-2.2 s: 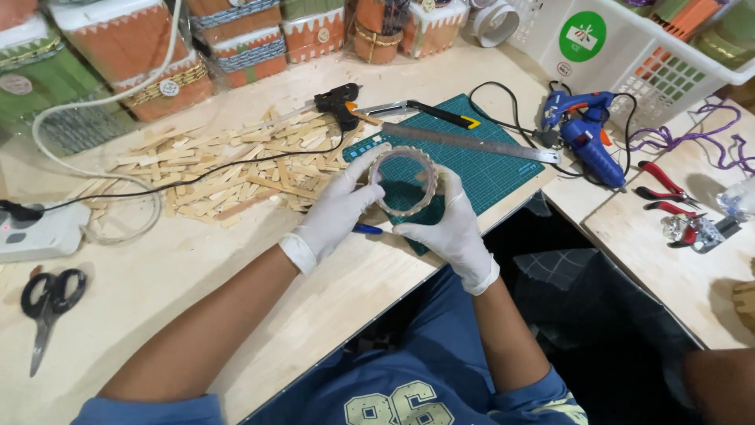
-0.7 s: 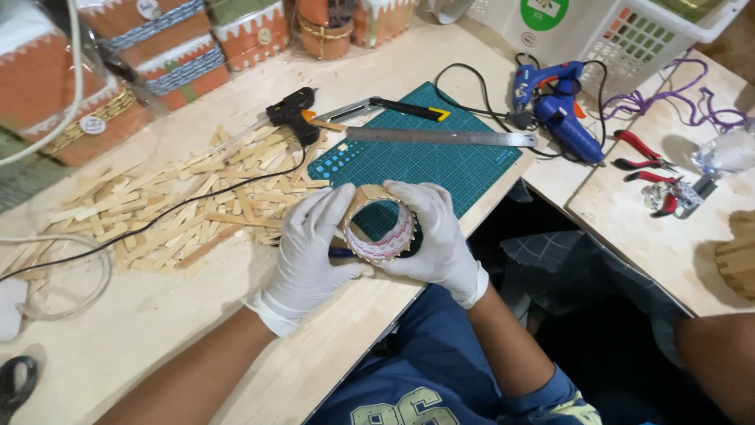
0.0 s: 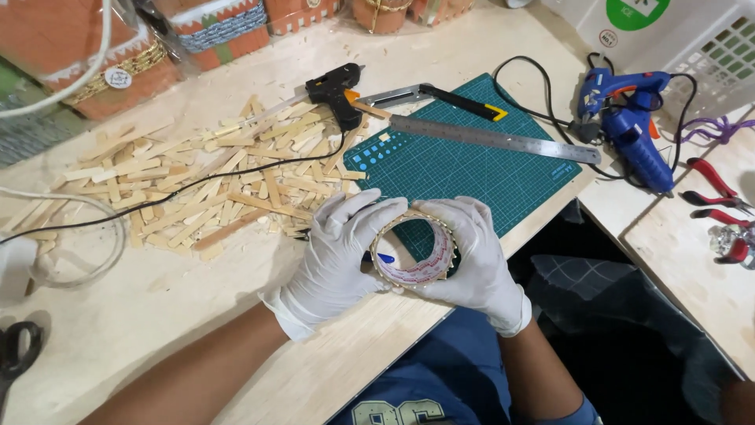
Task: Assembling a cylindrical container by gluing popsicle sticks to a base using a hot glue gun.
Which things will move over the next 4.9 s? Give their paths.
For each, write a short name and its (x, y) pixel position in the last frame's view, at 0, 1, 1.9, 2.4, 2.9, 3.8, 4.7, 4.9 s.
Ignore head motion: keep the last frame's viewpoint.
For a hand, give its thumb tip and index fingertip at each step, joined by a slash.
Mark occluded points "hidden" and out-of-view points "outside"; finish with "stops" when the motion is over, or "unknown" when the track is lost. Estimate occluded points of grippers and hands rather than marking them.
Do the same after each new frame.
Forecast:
popsicle-stick-covered tape roll cylinder: (414, 251) (407, 246) (406, 243) (398, 236) (404, 237) (418, 243) (412, 259) (410, 263)
left hand: (399, 286)/(408, 207) (405, 283)/(399, 203) (409, 285)/(392, 193) (399, 285)/(380, 188) (406, 285)/(409, 249) (411, 288)/(399, 262) (368, 281)/(398, 288) (383, 284)/(401, 295)
right hand: (395, 292)/(419, 207) (411, 280)/(418, 264) (392, 293)/(419, 206) (400, 291)/(421, 204) (418, 274)/(428, 211) (423, 292)/(431, 207) (420, 322)/(429, 205) (425, 326)/(434, 203)

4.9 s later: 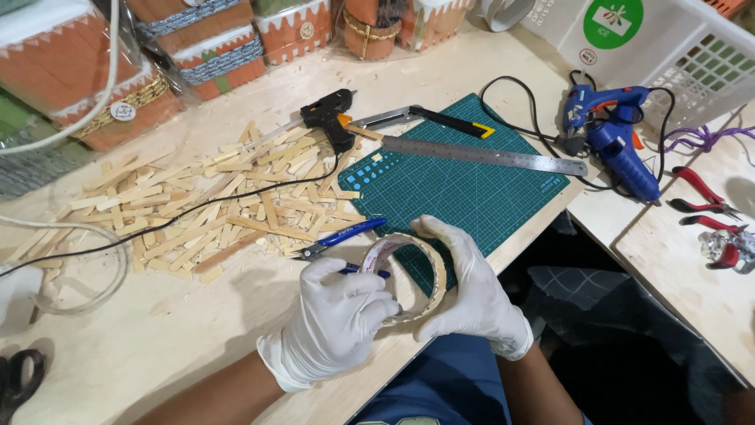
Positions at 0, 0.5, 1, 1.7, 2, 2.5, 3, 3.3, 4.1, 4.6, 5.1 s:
popsicle-stick-covered tape roll cylinder: (403, 279) (413, 290) (428, 263) (409, 279) (408, 275) (404, 271) (418, 252) (416, 253) (384, 245) (390, 245) (393, 251)
left hand: (377, 300)/(395, 310) (394, 328)/(404, 321) (430, 356)/(378, 231) (375, 264)/(390, 229) (371, 264)/(381, 234) (356, 237)/(376, 243) (363, 238)/(381, 221) (402, 323)/(386, 203) (385, 274)/(366, 204) (400, 284)/(373, 208) (400, 294)/(375, 214)
right hand: (419, 340)/(425, 220) (407, 333)/(413, 241) (413, 294)/(442, 223) (424, 340)/(424, 222) (469, 225)/(428, 241) (426, 224)/(417, 256) (441, 215)/(437, 243) (441, 214)/(435, 241) (393, 301)/(403, 208) (404, 298)/(405, 212) (407, 293)/(407, 223)

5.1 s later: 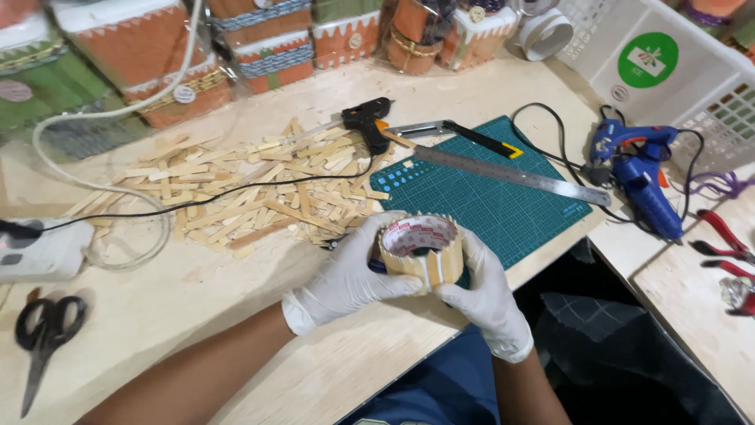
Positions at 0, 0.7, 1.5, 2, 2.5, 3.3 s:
popsicle-stick-covered tape roll cylinder: (421, 251) (142, 215) (157, 289) (250, 281) (333, 274) (493, 92)
left hand: (425, 291)/(408, 215) (158, 238)/(119, 193) (177, 319)/(143, 249) unknown
right hand: (431, 293)/(436, 228) (466, 254)/(426, 244) (460, 260)/(426, 249) (481, 266)/(449, 255) (444, 304)/(451, 248) (459, 253)/(456, 248)

